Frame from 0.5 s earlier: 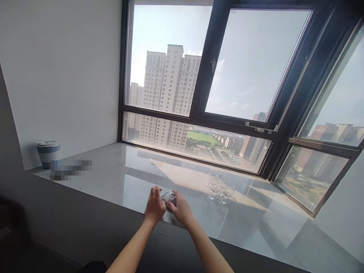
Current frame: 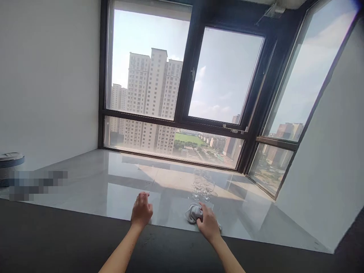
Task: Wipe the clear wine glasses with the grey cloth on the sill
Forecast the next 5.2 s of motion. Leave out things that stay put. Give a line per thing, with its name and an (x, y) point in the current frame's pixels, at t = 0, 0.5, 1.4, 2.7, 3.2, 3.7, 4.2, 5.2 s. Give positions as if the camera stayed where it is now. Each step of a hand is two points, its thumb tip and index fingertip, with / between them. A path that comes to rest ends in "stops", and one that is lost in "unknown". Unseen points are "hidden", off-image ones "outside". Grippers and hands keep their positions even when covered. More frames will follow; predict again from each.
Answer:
grey cloth: (196, 215) (207, 216) (207, 218) (213, 217) stops
clear wine glass: (197, 189) (197, 189) (197, 189) (199, 187) (198, 185) (149, 169) (140, 167) (143, 167)
left hand: (147, 203)/(150, 196) (148, 202)/(151, 198) (154, 201)/(151, 206) (196, 194)/(193, 191) (197, 194)/(195, 195) (151, 177)/(149, 180) (140, 176)/(138, 178) (160, 182)/(157, 182)
right hand: (201, 219)/(197, 203) (205, 212)/(208, 201) (209, 216)/(208, 206) (210, 217)/(209, 207) stops

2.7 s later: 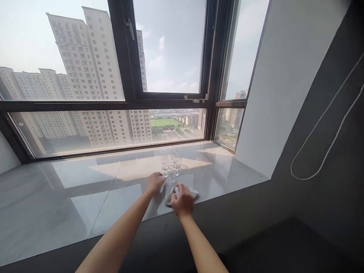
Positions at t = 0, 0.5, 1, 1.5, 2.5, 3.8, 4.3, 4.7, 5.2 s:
clear wine glass: (166, 169) (164, 168) (98, 171) (86, 172) stops
clear wine glass: hidden hidden (165, 165) (165, 165) (165, 165) (151, 168) (131, 175) stops
left hand: (164, 177)/(161, 175) (165, 177)/(164, 178) (107, 178)/(105, 183) (93, 182)/(90, 185) (119, 181)/(115, 182) (153, 179)/(151, 180) (134, 186)/(133, 187) stops
right hand: (178, 195)/(176, 186) (178, 194)/(177, 186) (178, 194)/(178, 187) (179, 194)/(178, 188) (178, 194)/(177, 188) (178, 194)/(177, 185) (169, 199)/(163, 189) unknown

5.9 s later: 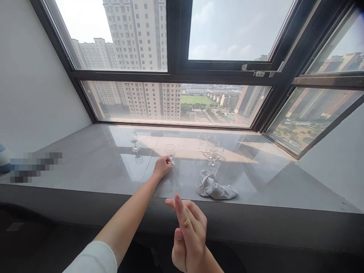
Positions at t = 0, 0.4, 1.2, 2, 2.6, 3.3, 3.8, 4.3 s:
clear wine glass: (171, 153) (170, 153) (171, 153) (171, 153) (171, 153) (171, 153) (170, 155) (149, 159)
left hand: (171, 163)/(170, 164) (171, 163)/(170, 163) (171, 163)/(170, 163) (172, 163)/(171, 163) (171, 163)/(171, 163) (171, 163)/(170, 164) (171, 165)/(169, 166) (152, 167)/(151, 169)
right hand: (178, 233)/(178, 200) (177, 234)/(177, 201) (172, 255)/(161, 223) outside/(151, 243) outside/(164, 234) (204, 184)/(209, 169) (204, 184)/(211, 169) (203, 185)/(214, 170)

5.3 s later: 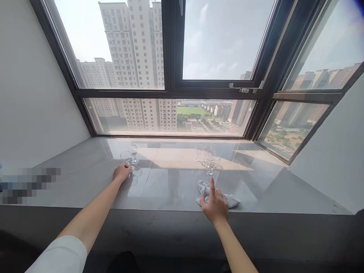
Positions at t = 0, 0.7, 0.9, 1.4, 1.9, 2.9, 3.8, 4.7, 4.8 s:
clear wine glass: (210, 165) (210, 165) (210, 165) (210, 165) (211, 164) (127, 175) (118, 170) stops
left hand: (131, 167)/(129, 170) (132, 165)/(129, 168) (132, 167)/(125, 168) (189, 174)/(187, 171) (212, 170)/(210, 171) (132, 181)/(133, 184) (125, 177)/(119, 177) (123, 188)/(122, 188) (123, 188)/(123, 188)
right hand: (204, 194)/(212, 178) (205, 194)/(211, 178) (204, 194)/(211, 178) (206, 194)/(218, 179) (208, 196)/(218, 179) (205, 195)/(216, 181) (205, 195)/(212, 182) (206, 154)/(220, 147) (205, 154)/(218, 147)

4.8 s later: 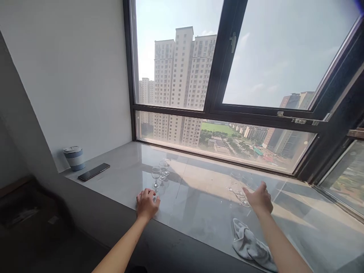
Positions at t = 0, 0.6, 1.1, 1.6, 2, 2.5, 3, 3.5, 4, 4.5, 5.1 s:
clear wine glass: (246, 194) (213, 182) (177, 171) (174, 169) stops
clear wine glass: (234, 183) (234, 183) (234, 183) (234, 183) (234, 183) (233, 182) (185, 176) (172, 172) stops
clear wine glass: hidden (239, 184) (239, 184) (239, 184) (239, 184) (239, 184) (239, 184) (239, 184) (239, 184) (241, 183) (214, 179)
right hand: (245, 185)/(263, 181) (210, 177)/(220, 166) (177, 164)/(185, 156) (174, 166)/(183, 157) (207, 168)/(209, 159) (233, 179)/(227, 168) (185, 177)/(186, 159) (170, 172)/(173, 155) (167, 170)/(172, 158) (233, 168)/(245, 161) (212, 174)/(215, 162)

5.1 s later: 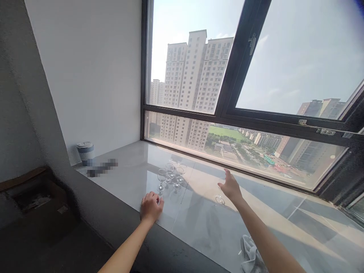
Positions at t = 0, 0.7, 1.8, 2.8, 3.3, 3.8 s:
grey cloth: (250, 256) (250, 256) (250, 256) outside outside outside
clear wine glass: (223, 188) (172, 182) (171, 183) (176, 182) (185, 196) (189, 206)
left hand: (160, 198)/(159, 203) (160, 198)/(159, 202) (161, 198)/(159, 201) (174, 192)/(175, 189) (186, 215)/(188, 211) (189, 225)/(190, 223)
right hand: (220, 182)/(224, 169) (169, 181)/(172, 166) (248, 252)/(267, 235) (259, 257)/(271, 243) (264, 257)/(275, 244) (264, 264)/(281, 252)

